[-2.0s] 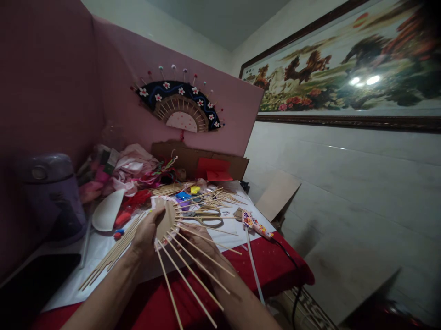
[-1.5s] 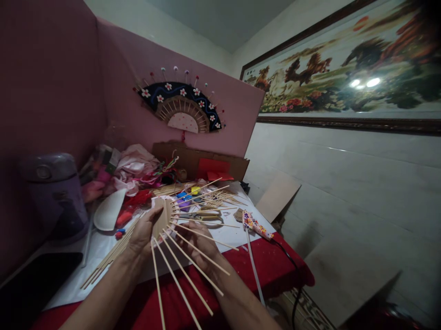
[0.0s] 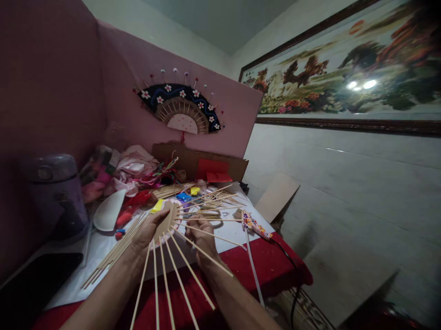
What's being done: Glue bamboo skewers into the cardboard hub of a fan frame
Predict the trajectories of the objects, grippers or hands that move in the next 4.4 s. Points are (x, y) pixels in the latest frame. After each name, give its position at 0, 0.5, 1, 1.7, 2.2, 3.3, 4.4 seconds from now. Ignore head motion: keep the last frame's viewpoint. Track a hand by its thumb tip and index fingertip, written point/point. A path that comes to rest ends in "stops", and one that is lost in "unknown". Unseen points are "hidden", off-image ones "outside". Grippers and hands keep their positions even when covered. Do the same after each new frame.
cardboard fan frame with bamboo skewer ribs: (168, 224) (163, 219) (159, 219) (159, 220) (158, 220) (161, 220) (165, 222)
left hand: (171, 212)/(177, 210) (165, 209)/(171, 205) (158, 209)/(165, 204) (159, 209)/(165, 203) (157, 210)/(163, 203) (159, 210)/(165, 204) (161, 210)/(167, 208)
right hand: (189, 217)/(190, 223) (221, 213)/(220, 219) (167, 260)/(165, 254) (170, 250)/(171, 253) (184, 229)/(187, 232) (179, 236)/(182, 234) (160, 250)/(163, 252)

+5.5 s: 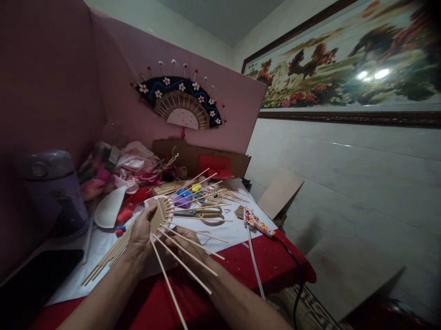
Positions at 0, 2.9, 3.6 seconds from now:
left hand: (159, 207)/(165, 203) (166, 207)/(174, 201) (170, 208)/(176, 206)
right hand: (167, 243)/(168, 239) (203, 212)/(196, 217) (194, 216)/(197, 220)

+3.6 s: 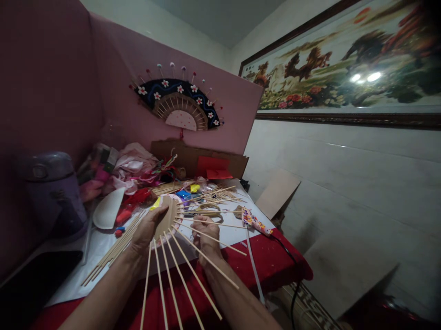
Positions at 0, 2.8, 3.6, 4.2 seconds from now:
cardboard fan frame with bamboo skewer ribs: (169, 220) (180, 237) (185, 246) (187, 248)
floral-patterned hot glue gun: (253, 221) (243, 214) (221, 224) (220, 225)
left hand: (169, 208)/(175, 207) (184, 220)/(185, 218) (194, 227)/(200, 229) (195, 230)/(201, 234)
right hand: (193, 216)/(196, 220) (238, 228)/(234, 224) (216, 239)/(220, 242) (216, 243)/(222, 241)

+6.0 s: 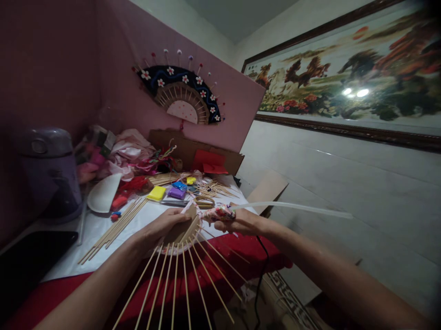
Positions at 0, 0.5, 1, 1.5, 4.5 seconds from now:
floral-patterned hot glue gun: (220, 214) (221, 215) (221, 217) (223, 219) (231, 209)
right hand: (216, 227)/(224, 229) (217, 227)/(224, 229) (217, 229)/(222, 234) (216, 231)/(217, 235) (222, 216)/(227, 223)

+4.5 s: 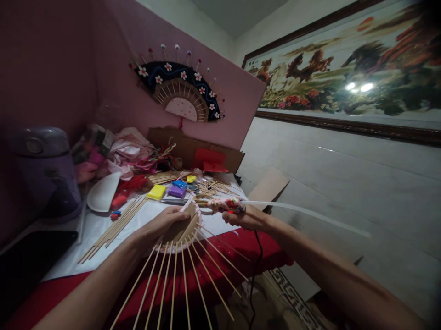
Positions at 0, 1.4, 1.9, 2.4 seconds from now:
cardboard fan frame with bamboo skewer ribs: (183, 231) (181, 228) (179, 239) hidden
left hand: (193, 215)/(198, 219) (189, 213)/(194, 217) (155, 189)/(153, 188) unknown
right hand: (221, 214)/(226, 221) (204, 187)/(205, 190) (117, 225)/(122, 229) (133, 190)/(133, 194)

